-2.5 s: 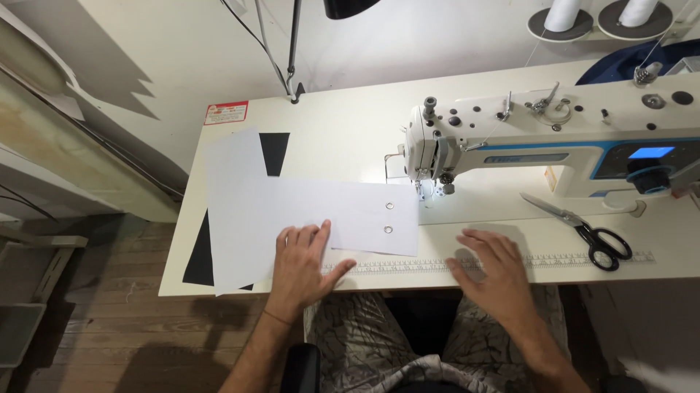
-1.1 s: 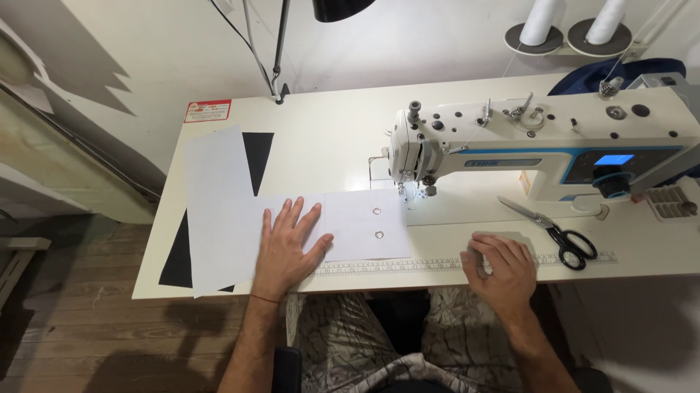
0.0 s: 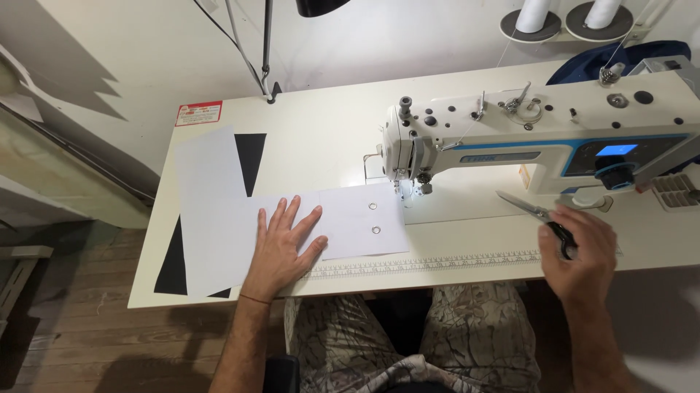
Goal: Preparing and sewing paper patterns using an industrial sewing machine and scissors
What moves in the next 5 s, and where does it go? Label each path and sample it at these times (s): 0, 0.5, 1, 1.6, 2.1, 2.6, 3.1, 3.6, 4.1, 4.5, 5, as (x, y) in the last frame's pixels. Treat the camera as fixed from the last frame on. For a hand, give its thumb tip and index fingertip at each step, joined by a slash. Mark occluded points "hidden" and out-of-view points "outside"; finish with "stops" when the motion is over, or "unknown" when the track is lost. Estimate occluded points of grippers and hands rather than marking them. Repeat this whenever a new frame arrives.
white pattern piece with two eyelets: (315, 224) (315, 219) (314, 213) (311, 206) (314, 200) (315, 196) (314, 190) (314, 187) (315, 185) (315, 181) (315, 178)
left hand: (325, 240)/(321, 209) (324, 234)/(320, 203) (322, 228)/(319, 196) (383, 207)/(386, 182) (383, 210)/(389, 179) (382, 205)/(388, 177) (381, 200)/(385, 175) (382, 196)/(384, 172) (381, 191)/(381, 169) (381, 188)/(383, 166) (380, 182)/(381, 163)
right hand: (544, 227)/(552, 216) (563, 215)/(576, 200) (564, 214)/(580, 198) stops

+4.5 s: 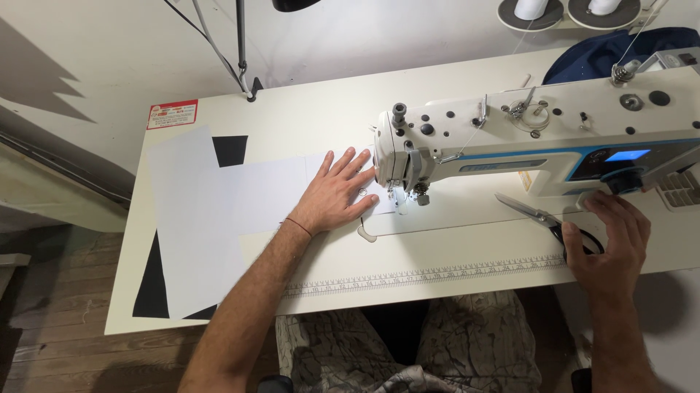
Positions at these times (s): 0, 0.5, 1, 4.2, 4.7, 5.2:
white pattern piece with two eyelets: (304, 192) (304, 189) (304, 184) (307, 175) (299, 179) (299, 229)
left hand: (375, 198)/(376, 172) (374, 192)/(375, 169) (376, 190)/(373, 165) (302, 198)/(297, 175) (289, 224)/(277, 197) (299, 321)/(281, 271)

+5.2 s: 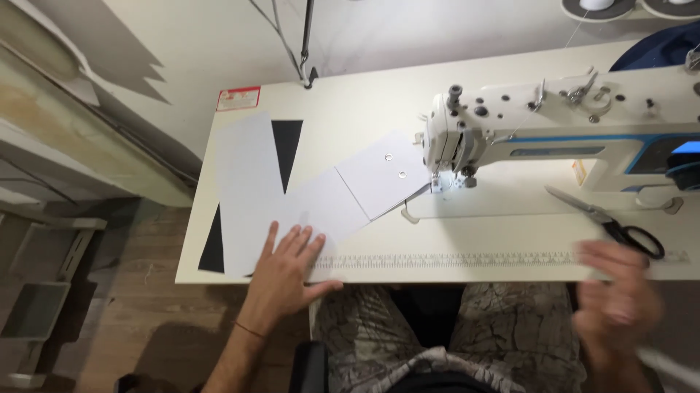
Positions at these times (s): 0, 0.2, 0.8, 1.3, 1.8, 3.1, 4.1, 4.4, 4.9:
white pattern piece with two eyelets: (346, 199) (352, 213) (342, 208) (359, 238) (409, 279) (411, 270) (405, 263) (408, 261) (408, 254)
left hand: (340, 281)/(326, 236) (316, 297)/(339, 272) (286, 270)/(299, 255) (333, 346)/(345, 325) (398, 273)/(388, 235) (439, 266)/(449, 232) (433, 221)/(439, 186) (432, 218)/(438, 184) (434, 214)/(431, 172)
right hand: (592, 278)/(583, 263) (481, 294)/(461, 301) (384, 286)/(364, 287) (380, 282)/(365, 296) (429, 300)/(423, 317) (427, 302)/(430, 330) (426, 312)/(433, 341) (429, 309)/(433, 340) (431, 302)/(431, 328)

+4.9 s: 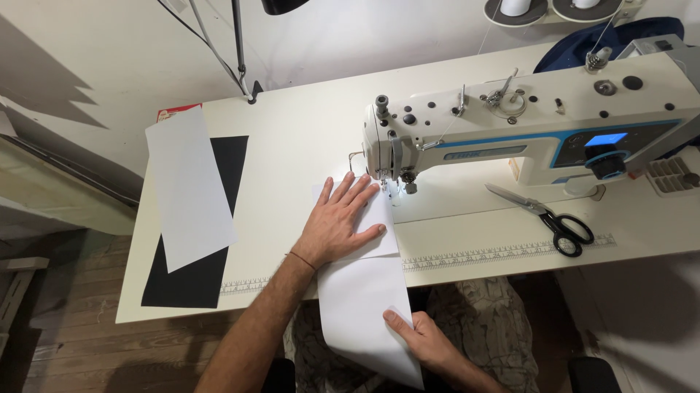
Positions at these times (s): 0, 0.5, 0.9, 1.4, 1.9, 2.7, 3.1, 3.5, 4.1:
white pattern piece with two eyelets: (362, 271) (361, 260) (360, 253) (358, 243) (357, 235) (356, 227) (353, 220) stops
left hand: (382, 229)/(376, 186) (383, 224)/(375, 179) (384, 220)/(370, 177) (383, 213)/(368, 163) (385, 205)/(368, 163) (396, 214)/(372, 176) (396, 213)/(368, 178) (396, 212)/(370, 159) (395, 218)/(369, 162)
right hand: (389, 316)/(392, 342) (386, 306)/(397, 334) (384, 301)/(389, 330) (381, 293)/(385, 319) (379, 292)/(397, 320) (393, 303)/(409, 319) (563, 214)/(578, 199) (561, 219)/(578, 198) (555, 217)/(559, 204)

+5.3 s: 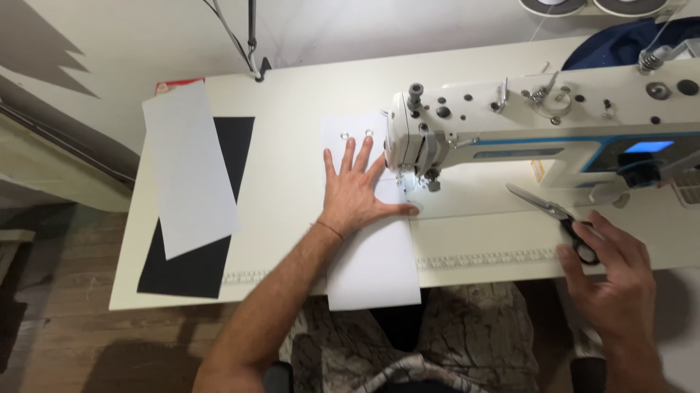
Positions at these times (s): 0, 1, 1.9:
white pattern piece with two eyelets: (366, 204) (352, 208) (302, 220)
black-handled scissors: (565, 218) (570, 220) (428, 269)
left hand: (419, 210)/(391, 144) (401, 220)/(376, 152) (358, 243)/(323, 187)
right hand: (567, 243)/(580, 222) (591, 245)/(593, 230) (430, 288)/(458, 308)

